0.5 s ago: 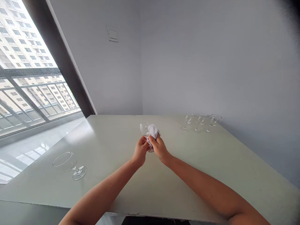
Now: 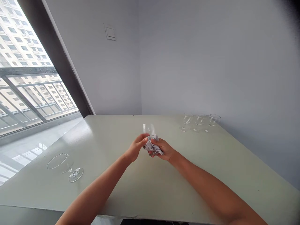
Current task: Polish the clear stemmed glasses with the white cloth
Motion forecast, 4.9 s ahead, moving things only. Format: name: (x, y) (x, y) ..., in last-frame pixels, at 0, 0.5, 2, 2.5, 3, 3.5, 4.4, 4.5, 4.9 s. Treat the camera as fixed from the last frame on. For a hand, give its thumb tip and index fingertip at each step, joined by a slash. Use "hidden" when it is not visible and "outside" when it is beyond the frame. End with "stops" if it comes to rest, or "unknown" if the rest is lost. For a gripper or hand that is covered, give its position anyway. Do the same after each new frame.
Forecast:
white cloth: (154, 146) (157, 136) (148, 159) (152, 160) (152, 160) (150, 161) (142, 152) (142, 151) (150, 145)
clear stemmed glass: (149, 134) (137, 134) (136, 132) (171, 124) (174, 122) stops
clear stemmed glass: (65, 167) (65, 167) (65, 167) (65, 167) (65, 167) (65, 167) (68, 166) (67, 166) (97, 148)
left hand: (148, 138)/(150, 136) (142, 132)/(141, 130) (143, 134)/(134, 128) (158, 155)/(159, 147) (159, 157)/(160, 150) (143, 140)/(146, 138) (77, 168)/(67, 166) (77, 168)/(73, 166) (102, 151)/(101, 148)
right hand: (151, 140)/(148, 144) (154, 136)/(153, 136) (149, 143)/(149, 137) (169, 130)/(169, 133) (173, 127)/(173, 129) (160, 138)/(160, 141) (145, 162)/(142, 156) (146, 157)/(144, 159) (160, 132)/(161, 134)

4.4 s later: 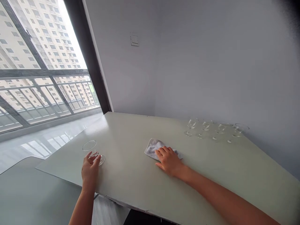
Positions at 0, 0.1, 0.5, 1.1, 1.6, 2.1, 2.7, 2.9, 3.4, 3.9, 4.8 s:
white cloth: (157, 150) (157, 149) (167, 144) (169, 149) (168, 153) (172, 156) (174, 156) (174, 155) (176, 156) (178, 143) (164, 140)
clear stemmed glass: (93, 151) (93, 151) (117, 140) (161, 138) (165, 147) (170, 150) (169, 150) (170, 146) (171, 148) (166, 151) (162, 146)
left hand: (100, 154)/(92, 151) (100, 154)/(96, 152) (121, 144)/(120, 141) (158, 146)/(155, 137) (160, 150)/(162, 144) (160, 152)/(165, 145) (163, 152)/(165, 152) (165, 149)/(169, 144) (168, 151)/(167, 147) (162, 152)/(167, 158) (161, 148)/(158, 147)
right hand: (158, 161)/(155, 155) (159, 157)/(157, 158) (176, 134)/(176, 136) (168, 144)/(164, 141) (171, 149)/(167, 152) (174, 154)/(172, 157) (173, 158)/(175, 160) (177, 146)/(174, 151) (176, 149)/(173, 152) (180, 148)/(174, 145) (172, 139)/(167, 144)

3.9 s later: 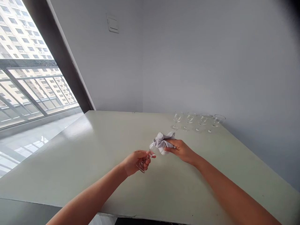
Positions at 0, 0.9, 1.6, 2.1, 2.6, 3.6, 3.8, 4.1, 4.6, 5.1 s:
white cloth: (164, 142) (149, 140) (145, 161) (151, 141) (140, 145) (147, 146) (143, 159) (143, 159) (152, 158) (154, 158)
clear stemmed glass: (152, 151) (148, 146) (141, 149) (136, 142) (134, 141) (121, 136) (122, 137) (133, 139) (201, 131) (220, 130)
left hand: (149, 152)/(154, 157) (148, 148)/(144, 146) (146, 148)/(143, 138) (138, 140)/(134, 135) (138, 141)/(139, 140) (131, 137)/(120, 132) (135, 139)/(123, 133) (143, 144)/(132, 133) (151, 154)/(151, 148) (151, 153)/(151, 148)
right hand: (167, 145)/(161, 143) (158, 137)/(154, 142) (148, 145)/(146, 152) (155, 135)/(154, 141) (146, 153)/(143, 151) (147, 151)/(144, 148) (148, 148)/(146, 145) (144, 145)/(143, 147) (195, 137)/(194, 138) (213, 136)/(213, 138)

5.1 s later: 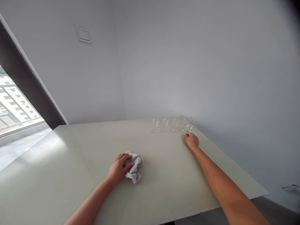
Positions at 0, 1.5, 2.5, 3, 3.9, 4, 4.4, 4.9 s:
white cloth: (134, 167) (131, 164) (51, 145) (27, 170) (57, 168) (82, 163) (149, 162) (193, 167)
left hand: (132, 162)/(132, 158) (132, 163)/(135, 154) (62, 147)/(58, 145) (44, 171)/(40, 165) (73, 171)/(71, 163) (92, 170)/(92, 160) (136, 168)/(136, 161) (142, 144)/(141, 139)
right hand: (185, 135)/(186, 137) (145, 169)/(143, 171) (148, 166)/(148, 171) (147, 167)/(147, 172) (162, 170)/(161, 174) (157, 170)/(154, 173) (139, 169)/(138, 157) (182, 162)/(181, 158)

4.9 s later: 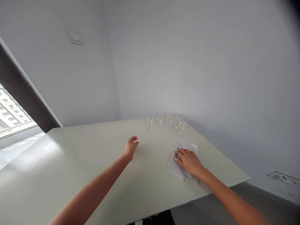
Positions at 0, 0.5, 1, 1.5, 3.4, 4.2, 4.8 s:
white cloth: (183, 159) (176, 160) stops
clear stemmed glass: (150, 123) (150, 123) (93, 127) (78, 133) stops
clear stemmed glass: (160, 122) (160, 122) (157, 128) (151, 134) (70, 142) stops
clear stemmed glass: (169, 121) (169, 121) (169, 121) (169, 121) (167, 123) (91, 155) (63, 154)
left hand: (138, 143)/(137, 138) (151, 125)/(150, 125) (99, 130)/(99, 129) (84, 136)/(81, 133) (71, 156)/(69, 151) (96, 153)/(96, 152) (70, 154)/(69, 154)
right hand: (175, 157)/(175, 153) (162, 130)/(162, 126) (152, 132)/(153, 133) (146, 140)/(146, 142) (160, 126)/(161, 126) (131, 157)/(129, 158) (170, 147)/(170, 147)

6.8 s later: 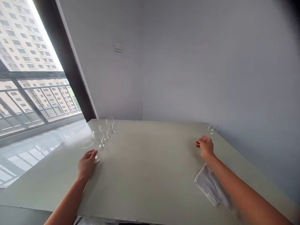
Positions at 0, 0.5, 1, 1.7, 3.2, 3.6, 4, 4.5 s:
white cloth: (213, 186) (213, 186) (213, 186) (213, 186) (214, 177) (155, 174) (144, 144) (216, 141)
clear stemmed glass: (211, 129) hidden hidden (134, 156) (78, 163) stops
left hand: (98, 151)/(96, 150) (99, 152)/(96, 149) (94, 154)/(89, 150) (137, 167)/(137, 162) unknown

